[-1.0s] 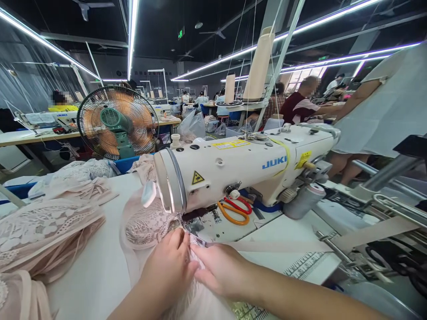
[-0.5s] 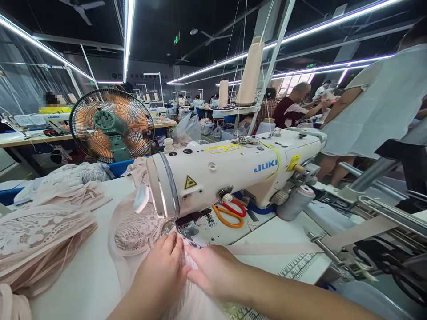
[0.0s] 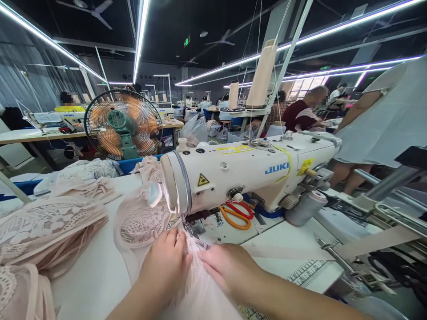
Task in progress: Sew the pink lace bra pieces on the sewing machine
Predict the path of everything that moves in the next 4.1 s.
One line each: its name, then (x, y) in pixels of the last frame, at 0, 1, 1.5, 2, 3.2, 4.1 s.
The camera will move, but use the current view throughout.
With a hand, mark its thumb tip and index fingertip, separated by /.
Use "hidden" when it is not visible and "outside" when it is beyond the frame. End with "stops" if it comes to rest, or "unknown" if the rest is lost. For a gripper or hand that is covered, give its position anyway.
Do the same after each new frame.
pink lace bra piece: (165, 244) (177, 257) (174, 253) (175, 248) (164, 223) (154, 210)
left hand: (185, 253)/(183, 233) (168, 267)/(165, 230) (164, 240)/(160, 217) (161, 225)/(155, 215) (187, 299)/(198, 278) (176, 258)/(186, 248)
right hand: (205, 265)/(209, 270) (206, 264)/(201, 256) (214, 270)/(195, 247) (210, 268)/(202, 256) (230, 286)/(225, 285) (213, 269)/(197, 250)

